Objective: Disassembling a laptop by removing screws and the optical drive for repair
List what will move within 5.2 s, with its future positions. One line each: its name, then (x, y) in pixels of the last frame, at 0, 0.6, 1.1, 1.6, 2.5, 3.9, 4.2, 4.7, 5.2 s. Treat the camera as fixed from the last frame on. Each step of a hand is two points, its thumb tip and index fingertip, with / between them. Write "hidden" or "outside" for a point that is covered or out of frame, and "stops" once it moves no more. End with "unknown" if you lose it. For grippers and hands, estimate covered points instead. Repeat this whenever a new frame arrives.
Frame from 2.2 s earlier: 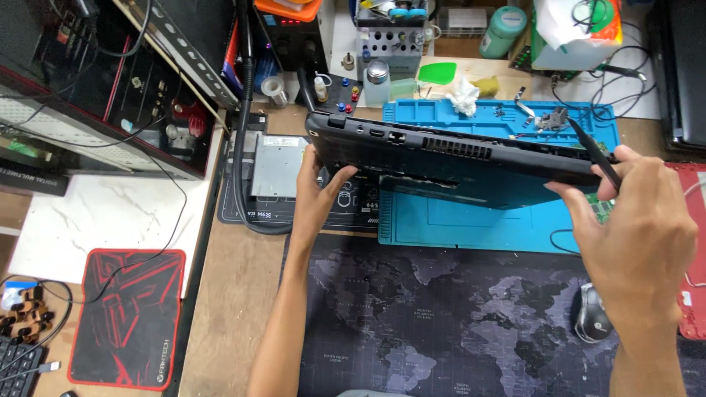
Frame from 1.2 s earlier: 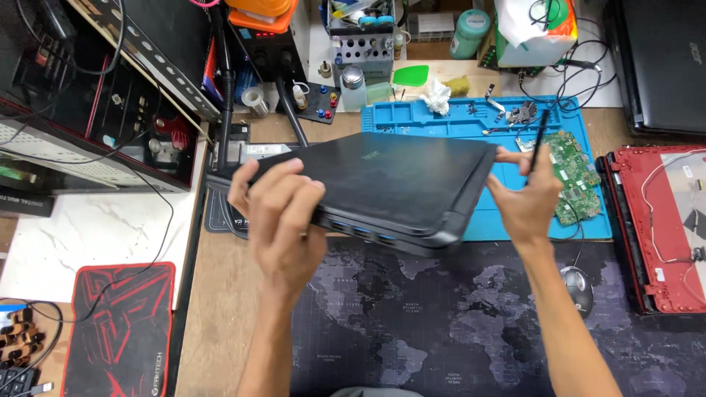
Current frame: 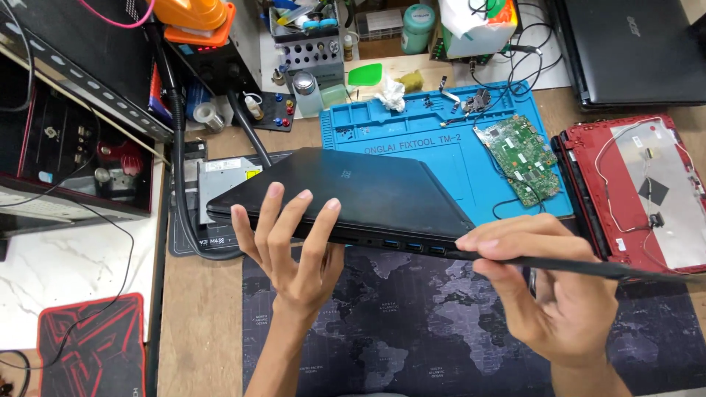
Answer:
black laptop: (347, 201) (335, 200) (333, 201) (334, 207) (311, 210) (334, 180) (310, 166) (278, 140) (305, 137)
black plastic pry tool: (574, 267) (516, 277) (443, 315) (494, 203) (388, 263) (488, 133) (448, 138) (408, 129) (499, 116)
left hand: (307, 225)/(336, 206) (342, 223)/(272, 197) (334, 221)/(278, 202) (335, 215)/(273, 211) (332, 226)/(239, 221) (288, 185)/(279, 192) (238, 169)/(206, 178) (171, 160)/(127, 172) (199, 161)/(151, 155)
right hand: (483, 258)/(498, 249) (444, 259)/(448, 249) (433, 282)/(422, 301) (437, 237)/(438, 235) (343, 260)/(344, 254) (479, 151)/(477, 161) (415, 171)/(430, 165) (364, 148)/(386, 142) (428, 135)/(473, 141)

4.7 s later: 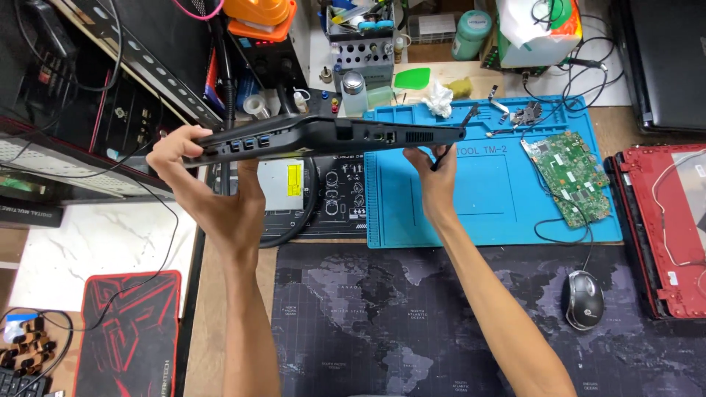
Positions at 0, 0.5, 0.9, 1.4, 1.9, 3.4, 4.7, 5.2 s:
black laptop: (331, 137) (359, 136) (416, 196) (412, 193) (413, 193) (414, 192) (421, 185) (420, 176)
black plastic pry tool: (456, 136) (559, 130) (541, 152) (525, 151) (528, 154) (524, 165) (570, 182) (588, 169)
left hand: (240, 148)/(203, 157) (256, 150)/(215, 142) (339, 187)/(321, 181) (338, 184)/(323, 180) (337, 184)/(323, 181) (337, 184)/(324, 173) (337, 182)/(324, 168) (328, 185)/(313, 169)
right hand: (409, 151)/(432, 147) (479, 143)/(527, 154) (490, 177)/(527, 181) (488, 180)/(518, 180) (489, 185)/(517, 185) (491, 184)/(511, 194) (530, 189)/(554, 201) (532, 185)/(565, 196)

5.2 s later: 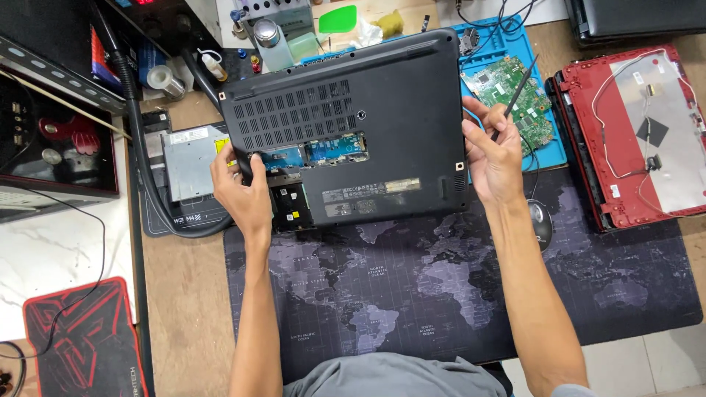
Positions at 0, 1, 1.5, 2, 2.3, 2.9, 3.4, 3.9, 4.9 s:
black laptop: (347, 132) (363, 158) (363, 166) (372, 163) (370, 170) (350, 161) (396, 170) (401, 169) (369, 172)
black plastic pry tool: (515, 96) (492, 112) (495, 114) (260, 38) (230, 31) outside (541, 179) (523, 185) (501, 190)
left hand: (253, 158)/(232, 143) (258, 165)/(248, 139) (250, 156)/(263, 157) (244, 145)/(261, 158) (244, 156)/(258, 168) (274, 202)/(284, 199) (323, 108)/(328, 123) (291, 113)/(293, 102) (263, 190)/(285, 193)
right hand: (464, 122)/(497, 129) (458, 134)/(479, 142) (458, 137)/(482, 149) (269, 94)/(307, 77) (241, 91)/(278, 76) (399, 12)/(390, 31) (514, 171)/(510, 189) (501, 197)/(493, 178) (442, 224)/(485, 214)

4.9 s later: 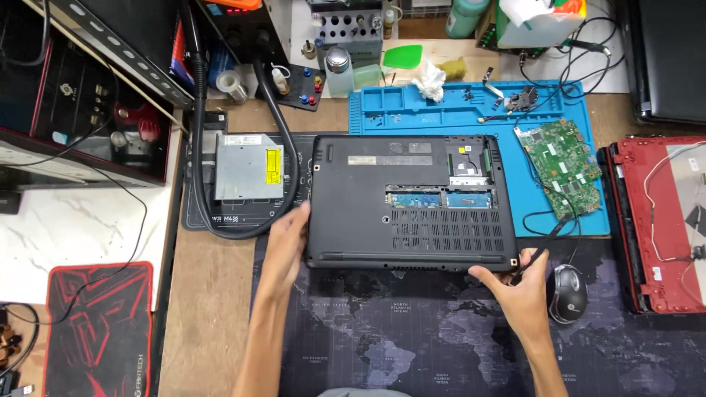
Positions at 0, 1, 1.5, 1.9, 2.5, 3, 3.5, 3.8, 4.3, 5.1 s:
black laptop: (408, 203) (408, 202) (404, 201) (404, 201) (404, 201) (397, 202) (412, 204) (424, 218) (418, 226) (414, 219)
black plastic pry tool: (543, 246) (504, 168) (385, 104) (326, 19) hidden hidden hidden hidden hidden hidden
black precision screwdriver with blue cap: hidden hidden hidden hidden hidden (463, 73) (499, 245) (523, 257) (516, 252) (524, 253)
left hand: (307, 204)/(325, 210) (321, 257)/(308, 235) (370, 163)/(353, 136) (363, 158)/(348, 133) (357, 152)/(336, 132) (347, 153)/(316, 128) (336, 147)/(318, 145) (326, 185)/(299, 185) (314, 205)/(294, 203) (307, 196)/(279, 189)
right hand: (476, 269)/(522, 267) (501, 193)/(500, 214) (391, 86)/(393, 79) (337, 8)/(329, 3) (318, 53)/(322, 30) (450, 71)/(444, 70) (536, 193)/(518, 209) (563, 237)/(536, 233) (558, 222)/(531, 233) (563, 226)/(533, 236)

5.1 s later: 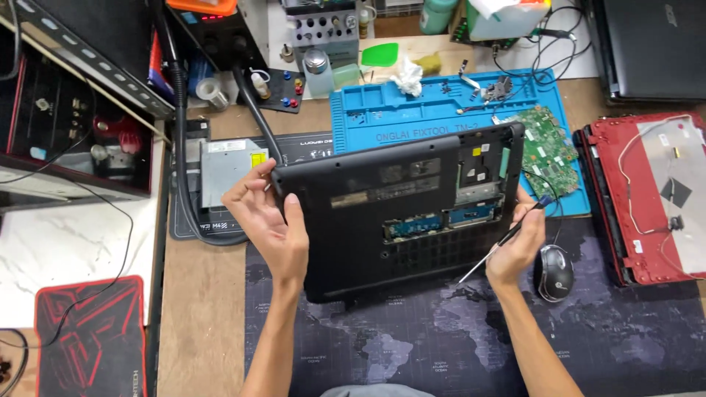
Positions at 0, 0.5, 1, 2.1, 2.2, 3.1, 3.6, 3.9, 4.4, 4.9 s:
black laptop: (399, 212) (401, 219) (412, 238) (403, 239) stops
black precision screwdriver with blue cap: (507, 237) (497, 244) (543, 168) (434, 145) (427, 144) (426, 148) (429, 144) (439, 144) (428, 146) (444, 135)
left hand: (291, 194)/(262, 188) (313, 168)/(298, 156) (337, 189)/(317, 168) (407, 170)/(411, 168) (407, 169)/(411, 169) (405, 170)/(409, 169) (398, 168)/(407, 166) (401, 169)/(409, 168) (403, 171)/(409, 169) (408, 168)/(410, 165)
right hand: (542, 208)/(514, 220) (526, 210)/(510, 229) (524, 171)/(530, 173) (435, 127)/(457, 124) (434, 126)/(445, 125) (426, 137)/(446, 130) (426, 138)/(451, 126) (447, 142)/(468, 124) (434, 142)/(445, 127) (454, 128)/(477, 102)

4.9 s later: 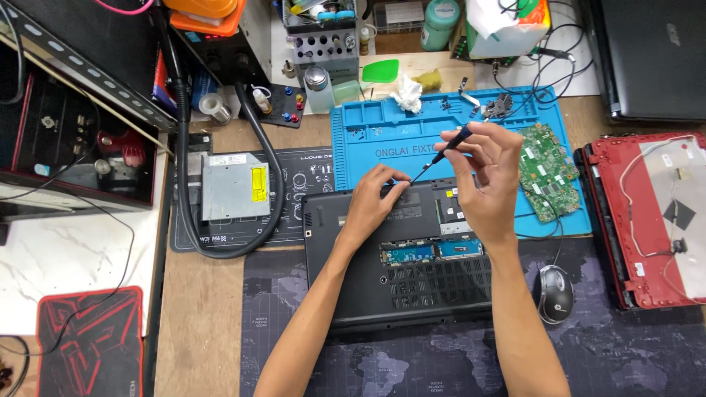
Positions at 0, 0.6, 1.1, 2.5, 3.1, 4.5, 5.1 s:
black laptop: (402, 255) (402, 255) (404, 255) (369, 264) stops
black precision screwdriver with blue cap: (440, 156) (466, 142) (414, 163) (276, 191) (284, 189) (275, 193) (271, 191)
left hand: (407, 183)/(409, 180) (350, 135)/(350, 134) (297, 200)/(296, 175) (287, 214)/(282, 183) stops
right hand: (450, 149)/(473, 124) (475, 139)/(511, 122) (422, 159)/(460, 143) (274, 178)/(285, 173) (283, 175)/(296, 167) (276, 187)/(285, 180) (274, 182)/(277, 175)

